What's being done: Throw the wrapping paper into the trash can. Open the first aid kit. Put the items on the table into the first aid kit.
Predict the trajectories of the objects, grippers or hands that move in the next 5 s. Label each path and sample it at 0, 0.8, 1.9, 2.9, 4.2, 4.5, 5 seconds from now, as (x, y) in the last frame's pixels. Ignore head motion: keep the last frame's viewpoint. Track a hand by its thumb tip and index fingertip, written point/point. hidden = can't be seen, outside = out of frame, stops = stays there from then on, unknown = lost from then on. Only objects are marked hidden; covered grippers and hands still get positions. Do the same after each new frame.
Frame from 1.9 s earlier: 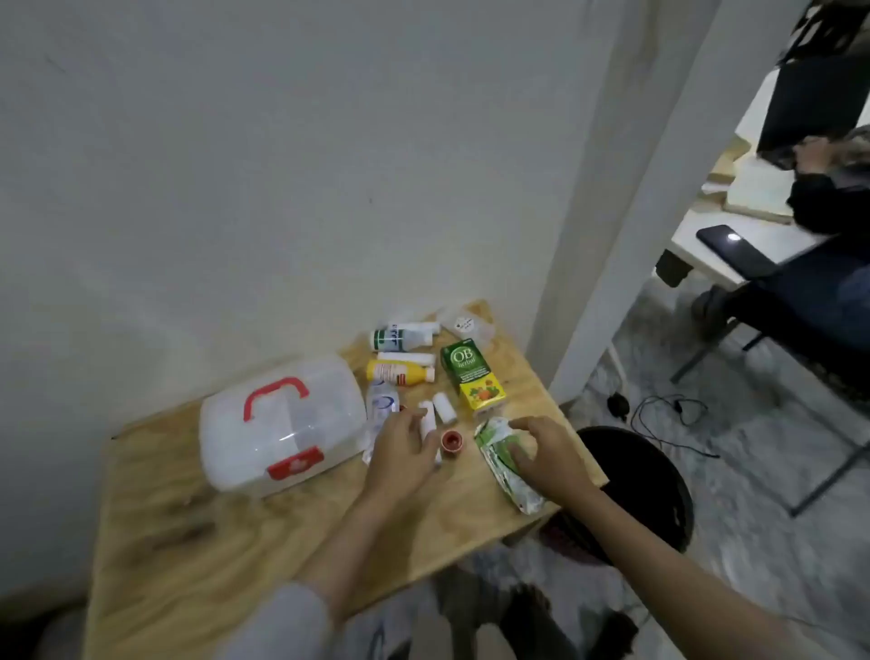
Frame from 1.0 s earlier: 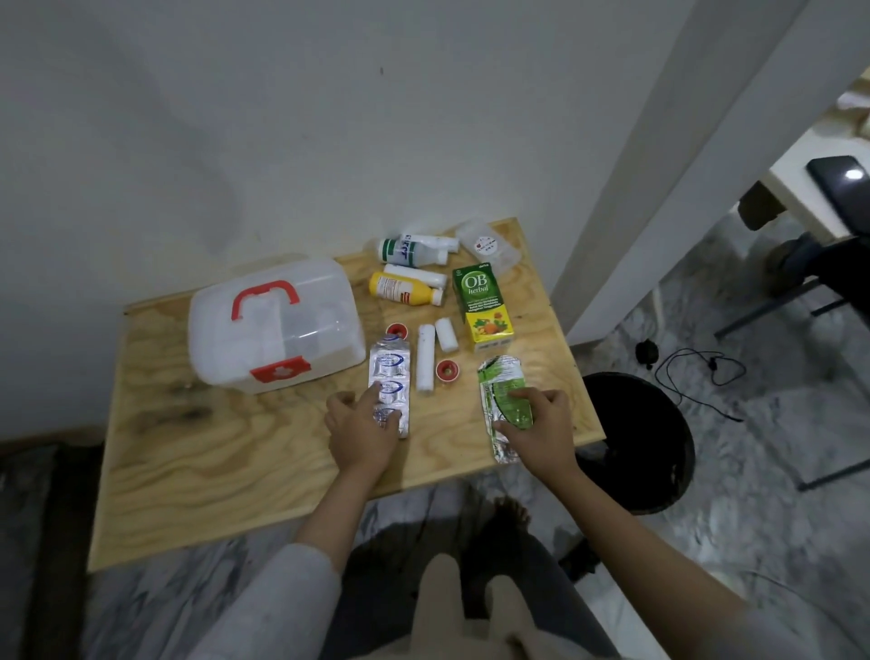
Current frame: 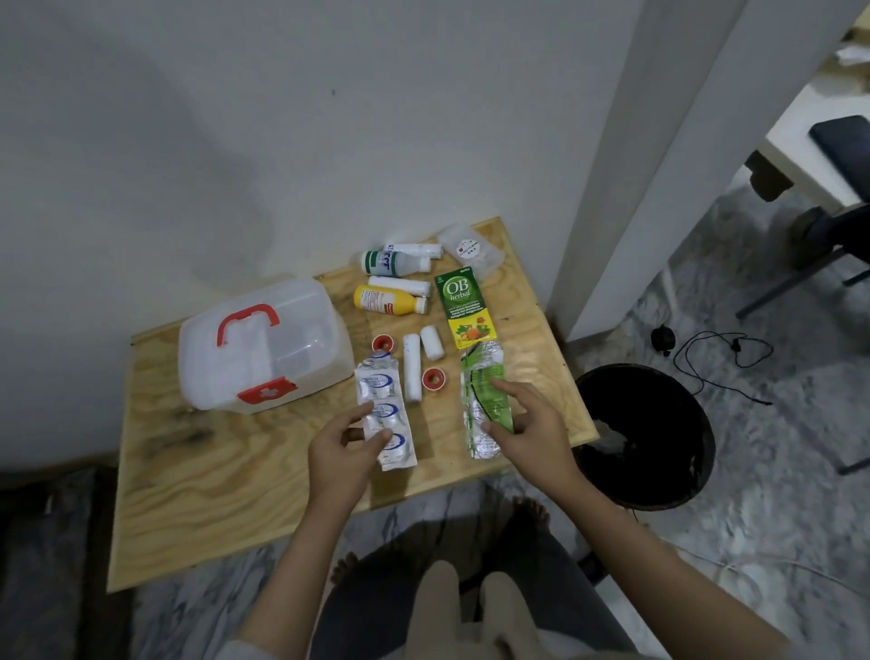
silver and blue wrapper: (385, 412) (601, 391) hidden hidden hidden hidden hidden
green and silver wrapper: (485, 399) hidden (546, 505) hidden hidden hidden hidden
white first aid kit with clear lid and red handle: (265, 347) (265, 347) (265, 347) (265, 371) (277, 354) (270, 363) (272, 363)
green and yellow OB Herbal box: (465, 309) (465, 309) (465, 309) (465, 309) (465, 309) (465, 309) (431, 366)
left hand: (387, 434)/(373, 406) (588, 384)/(563, 357) (291, 425)/(285, 391) (247, 403)/(203, 378) (257, 391)/(181, 370) stops
right hand: (480, 421)/(489, 379) (606, 409)/(627, 390) (367, 392)/(358, 367) (291, 396)/(287, 381) (247, 259)/(221, 211) (372, 287)/(366, 259) (457, 348)/(473, 323)

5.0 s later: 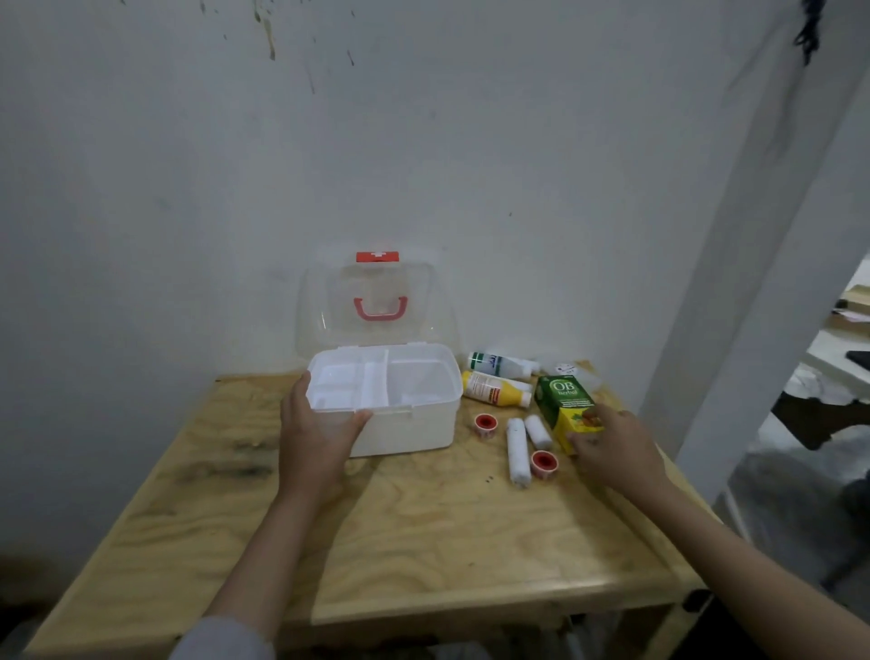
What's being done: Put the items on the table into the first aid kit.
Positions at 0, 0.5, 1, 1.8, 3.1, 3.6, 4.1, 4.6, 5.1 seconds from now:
green and yellow OB Herbal box: (570, 411) (468, 338) (408, 382) (399, 388) stops
small clear plastic container with round label: (568, 372) (568, 372) (568, 372) hidden (511, 341) (411, 369) (399, 375) (395, 376) (391, 380)
right hand: (573, 433)/(587, 413) (494, 350)/(489, 323) (415, 378)/(410, 369) (453, 353)/(445, 345) (530, 363)/(535, 344) (430, 374)/(431, 360) (404, 384)/(400, 371) (403, 378)/(399, 355) (522, 399)/(518, 386)

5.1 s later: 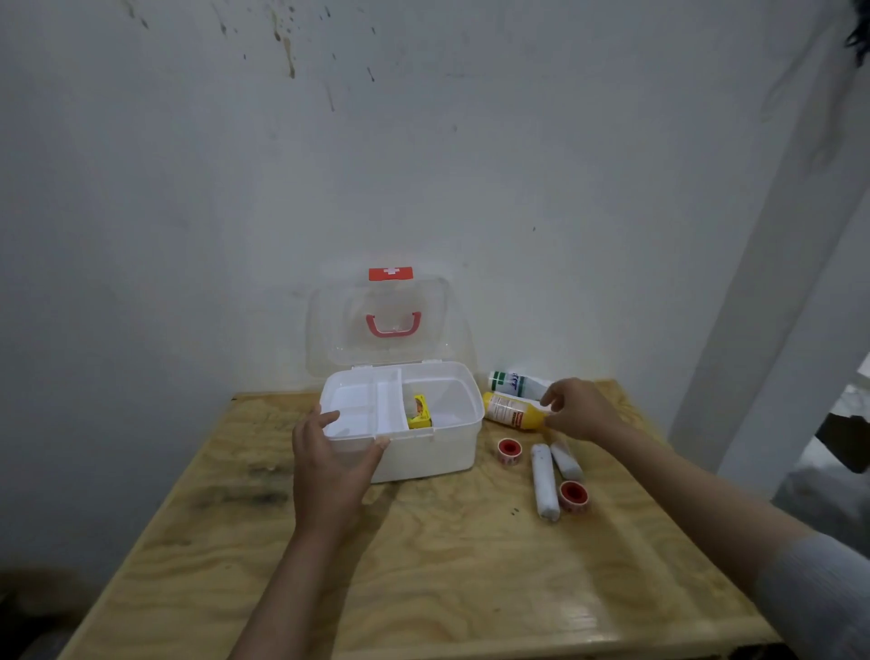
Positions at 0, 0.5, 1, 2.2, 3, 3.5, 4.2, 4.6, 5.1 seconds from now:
yellow bottle with white cap: (515, 412) (517, 406) (484, 373) (419, 412) stops
long white bandage roll: (545, 482) (545, 482) (545, 482) (547, 479) (535, 416) (521, 416) (492, 362) (450, 402) (454, 400)
long white bandage roll: (532, 408) (532, 408) (532, 408) (532, 408) (532, 408) (523, 401) (486, 344) (440, 393) (443, 385)
right hand: (548, 422)/(543, 408) (543, 418)/(547, 405) (517, 365)/(521, 348) (524, 495)/(544, 488) (563, 424)/(560, 412) (535, 432)/(537, 418) (513, 363)/(509, 348) (463, 389)/(448, 383) (506, 356)/(504, 347)

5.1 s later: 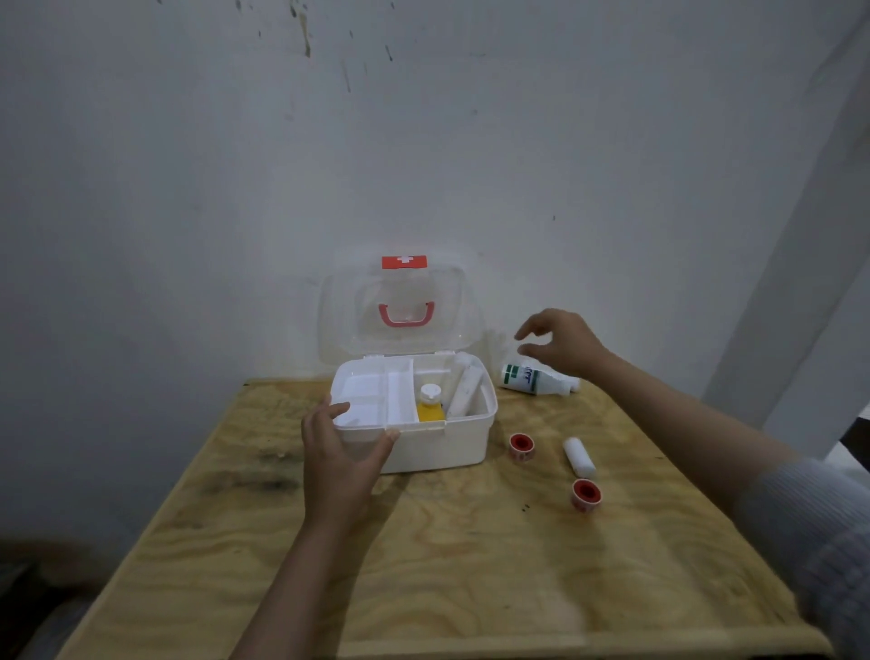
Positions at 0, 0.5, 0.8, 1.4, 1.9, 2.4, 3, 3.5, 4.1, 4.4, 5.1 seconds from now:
translucent bottle with green and blue label: (536, 381) (534, 381) (527, 380) (484, 365) (467, 398) stops
red and white tape roll: (586, 494) (586, 494) (586, 494) (586, 494) (586, 494) (587, 493) hidden hidden hidden hidden (372, 379)
red and white tape roll: (521, 446) (521, 446) (521, 446) (521, 446) (521, 446) (521, 446) (521, 447) (515, 446) (365, 363) (353, 383) (349, 386)
left hand: (391, 431)/(345, 399) (391, 431)/(346, 400) (392, 431)/(347, 400) (392, 431)/(346, 400) (392, 430)/(345, 399) (392, 429)/(347, 402) (393, 431)/(348, 402) (393, 431)/(346, 400) (380, 406)/(342, 376) (380, 407)/(343, 371) (363, 408)/(340, 371)
right hand: (521, 349)/(519, 340) (564, 398)/(560, 381) (558, 395)/(556, 385) (507, 345)/(505, 325) (475, 387)/(469, 374) (580, 508)/(583, 500) (518, 456)/(513, 447) (512, 448)/(523, 451) (360, 369)/(369, 358) (352, 385)/(356, 373) (520, 357)/(515, 355)

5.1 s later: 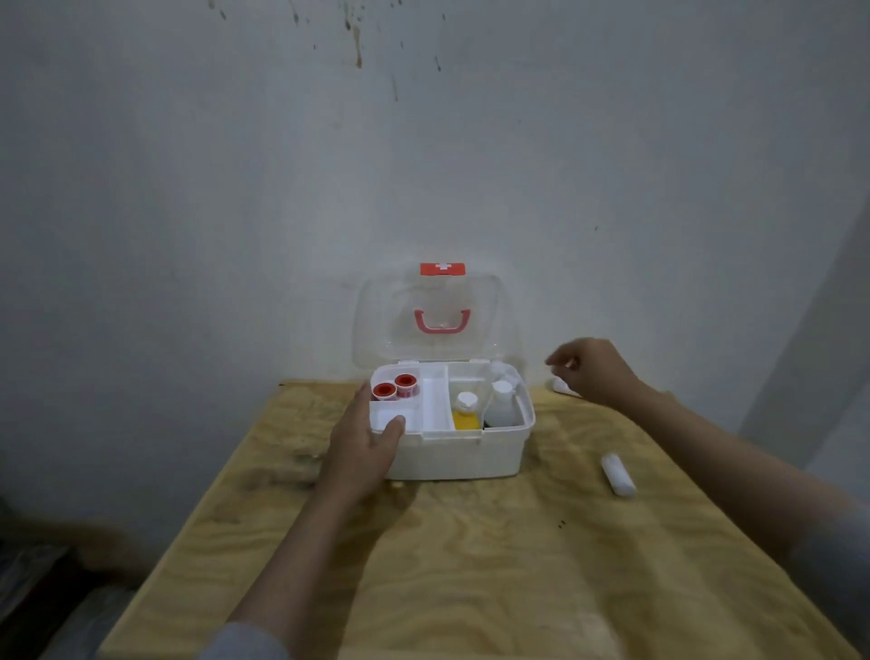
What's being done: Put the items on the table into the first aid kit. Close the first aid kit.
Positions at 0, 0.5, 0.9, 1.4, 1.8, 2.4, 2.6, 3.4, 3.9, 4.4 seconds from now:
long white bandage roll: (564, 388) (579, 388) (581, 376) (438, 399) stops
short white bandage roll: (618, 475) (618, 475) (618, 475) (617, 473) (616, 472) (615, 469) (613, 446) (392, 416) stops
right hand: (557, 369)/(551, 365) (610, 393)/(598, 388) (599, 385)/(600, 378) (432, 383)/(441, 380) (468, 374)/(476, 379) (612, 473)/(611, 485) (616, 457)/(617, 456) (405, 407)/(395, 401) (454, 286)/(467, 256) (467, 323)/(470, 304)

